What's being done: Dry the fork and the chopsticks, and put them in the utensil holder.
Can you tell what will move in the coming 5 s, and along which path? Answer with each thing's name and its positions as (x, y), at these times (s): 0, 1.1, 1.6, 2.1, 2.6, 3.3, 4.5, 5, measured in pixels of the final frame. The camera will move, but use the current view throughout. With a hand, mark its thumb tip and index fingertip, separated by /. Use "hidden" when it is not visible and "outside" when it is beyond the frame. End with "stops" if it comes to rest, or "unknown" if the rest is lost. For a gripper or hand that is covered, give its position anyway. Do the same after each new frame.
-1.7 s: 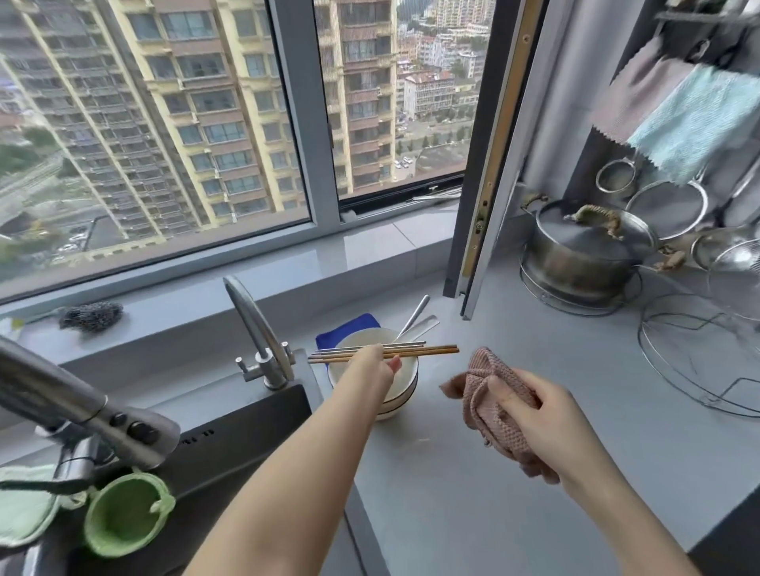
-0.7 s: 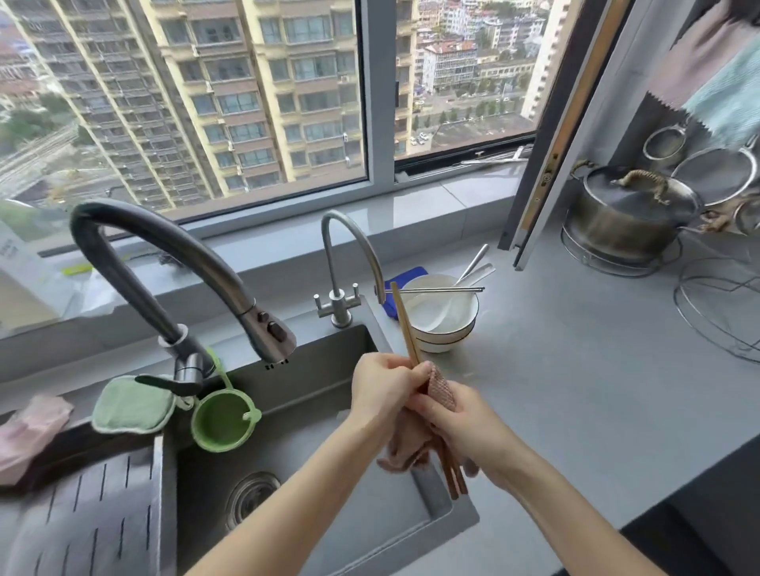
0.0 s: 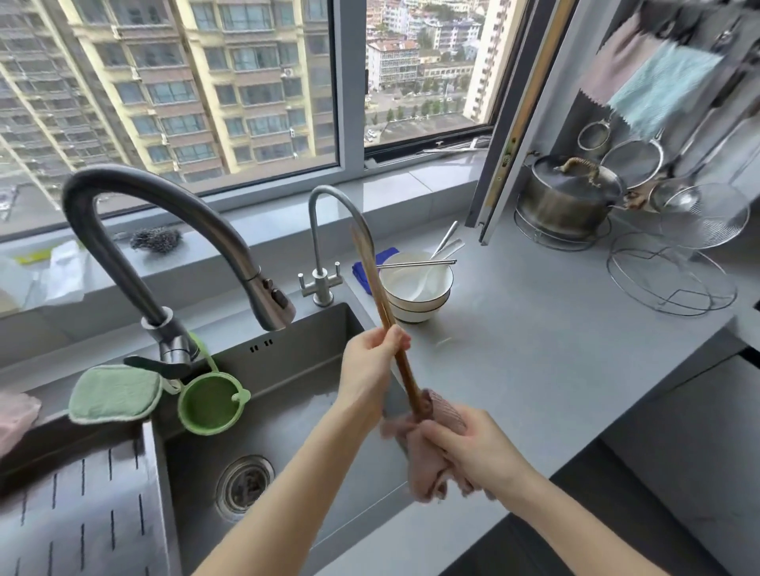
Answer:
pink knitted dishcloth: (430, 449) (406, 322) (369, 337) (281, 402) (46, 434) outside (202, 362) (503, 313)
wooden chopsticks: (392, 333) (412, 346) (390, 334) (236, 349) outside hidden hidden hidden
left hand: (400, 328)/(412, 340) (422, 351)/(433, 372) (338, 239)/(344, 233) (105, 268)/(120, 285) outside unknown
right hand: (420, 412)/(414, 426) (418, 294)/(400, 302) (356, 315)/(347, 315) (263, 383)/(249, 389) (17, 434)/(30, 425) outside (209, 349)/(189, 325) (498, 311)/(488, 287)

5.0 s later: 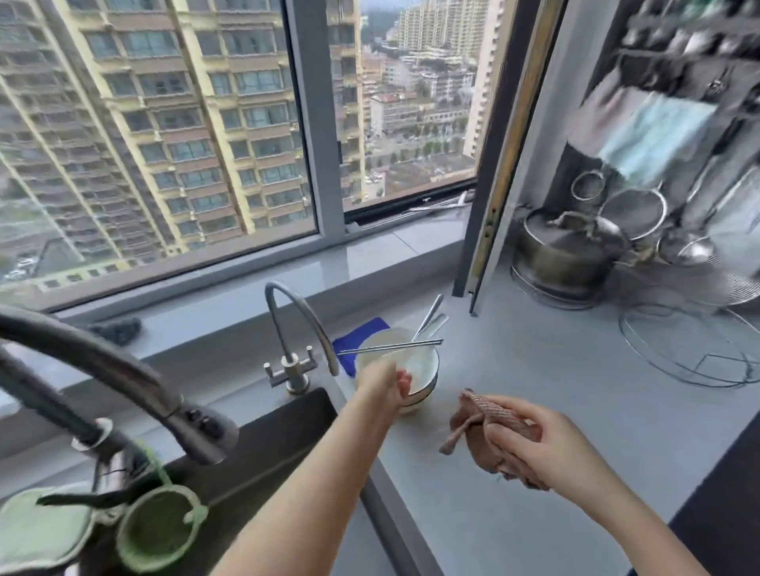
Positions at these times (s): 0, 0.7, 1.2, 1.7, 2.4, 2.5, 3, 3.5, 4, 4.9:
pink knitted dishcloth: (489, 433) (518, 341) (414, 468) (358, 548) (38, 501) outside outside outside outside outside
metal chopsticks: (389, 347) (423, 352) (407, 394) (234, 395) outside outside outside outside hidden outside
left hand: (391, 374)/(398, 366) (409, 340)/(415, 348) (403, 352)/(407, 376) (270, 406)/(282, 420) outside outside outside unknown
right hand: (484, 428)/(469, 399) (527, 342)/(516, 325) (413, 429)/(403, 437) (375, 482)/(357, 508) (26, 437)/(39, 446) outside outside outside unknown

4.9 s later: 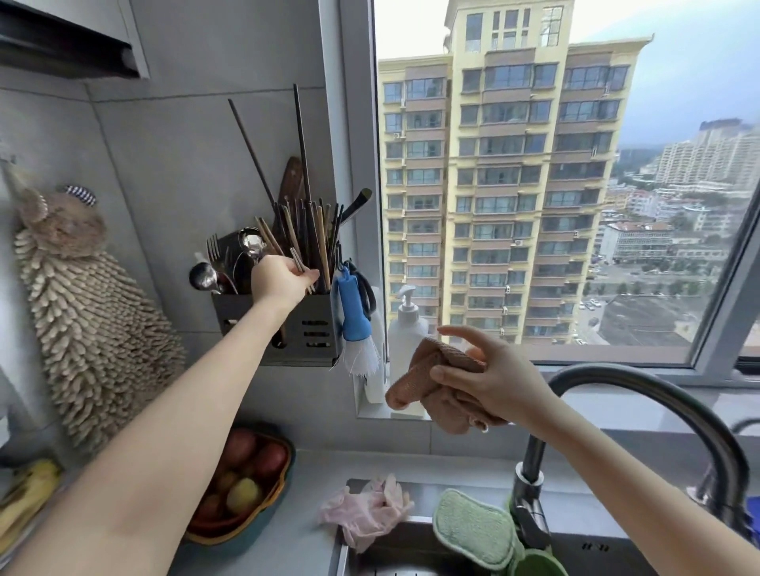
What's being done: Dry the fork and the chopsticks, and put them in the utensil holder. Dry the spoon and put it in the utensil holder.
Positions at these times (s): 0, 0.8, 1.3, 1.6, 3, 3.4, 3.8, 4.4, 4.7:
pink knitted dishcloth: (437, 390) outside outside outside outside outside outside outside outside
left hand: (318, 270)/(311, 280) outside outside outside outside outside outside outside outside
right hand: (427, 370)/(431, 328) outside outside outside outside outside outside outside outside

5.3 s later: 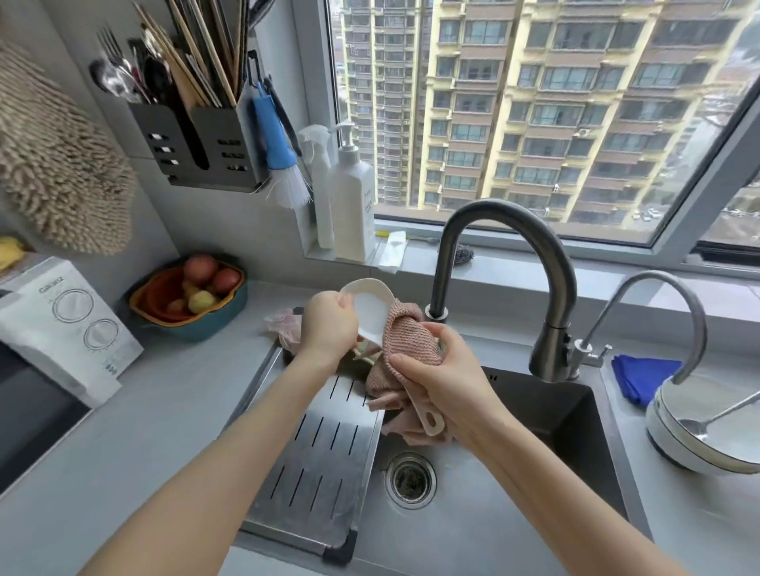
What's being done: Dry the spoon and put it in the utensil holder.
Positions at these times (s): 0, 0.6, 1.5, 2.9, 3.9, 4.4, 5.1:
pink knitted dishcloth: (404, 368) (295, 251) (247, 209) (460, 361) outside outside outside
white plastic rice spoon: (382, 327) (131, 157) (116, 24) hidden hidden hidden hidden
long metal spoon: (724, 413) (724, 413) (724, 413) (724, 413) (744, 404) (749, 383) (721, 342)
left hand: (343, 292)/(348, 320) (60, 131)/(86, 146) outside (393, 228)/(410, 201) (693, 390)/(686, 393) (759, 388)/(738, 390) (734, 322)/(754, 351)
right hand: (388, 356)/(405, 329) (276, 252)/(289, 215) (237, 211)/(244, 178) (442, 351)/(484, 301) outside outside outside

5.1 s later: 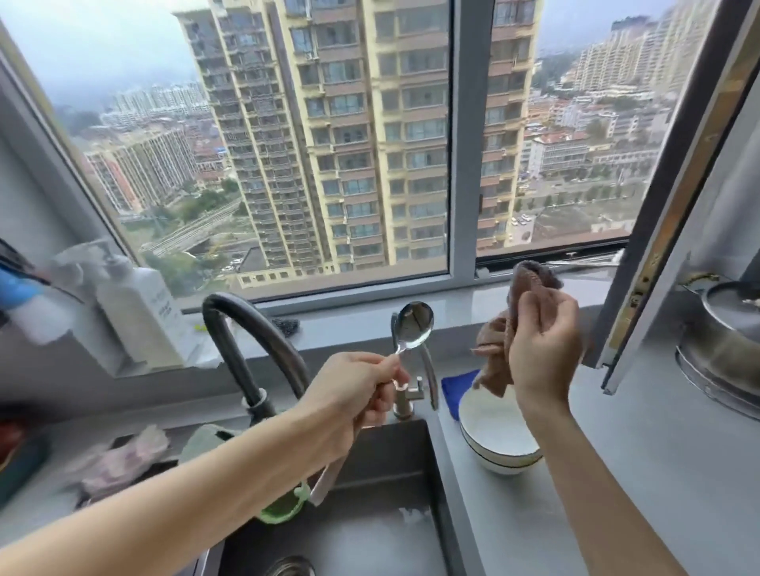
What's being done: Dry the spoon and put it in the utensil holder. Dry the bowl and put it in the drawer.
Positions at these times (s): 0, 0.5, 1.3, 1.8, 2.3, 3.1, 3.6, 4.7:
pink knitted dishcloth: (513, 321) (200, 389) outside outside outside outside outside (666, 573)
long metal spoon: (378, 386) (167, 442) outside outside outside outside hidden hidden
left hand: (399, 359)/(411, 383) (115, 348)/(108, 390) outside outside outside outside outside (503, 456)/(506, 459)
right hand: (529, 290)/(533, 289) (190, 349)/(210, 339) outside outside outside outside outside (665, 563)/(645, 524)

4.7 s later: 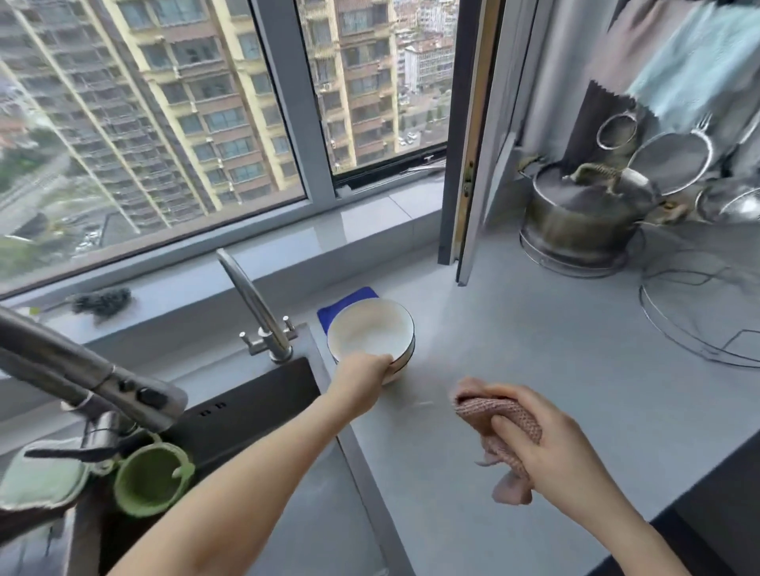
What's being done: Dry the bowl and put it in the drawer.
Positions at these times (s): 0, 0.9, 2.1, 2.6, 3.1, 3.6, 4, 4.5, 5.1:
pink knitted dishcloth: (496, 430) (367, 463) outside outside (196, 526) (209, 570) (246, 528) (283, 494) (329, 437)
white bowl with dark rim: (370, 335) (299, 448) outside (204, 565) (223, 521) (221, 551) (221, 561) (247, 482) (272, 452)
left hand: (376, 370)/(381, 372) (269, 497)/(270, 471) (163, 498)/(200, 518) (187, 483)/(221, 499) (179, 463)/(226, 484) (187, 477)/(242, 487) (221, 469)/(253, 483) (218, 500)/(245, 489) (254, 498)/(281, 464)
right hand: (497, 421)/(478, 396) (361, 440)/(352, 398) outside outside (201, 534)/(212, 501) outside/(192, 564) outside/(248, 572) (296, 478)/(279, 454) (302, 365)/(290, 325)

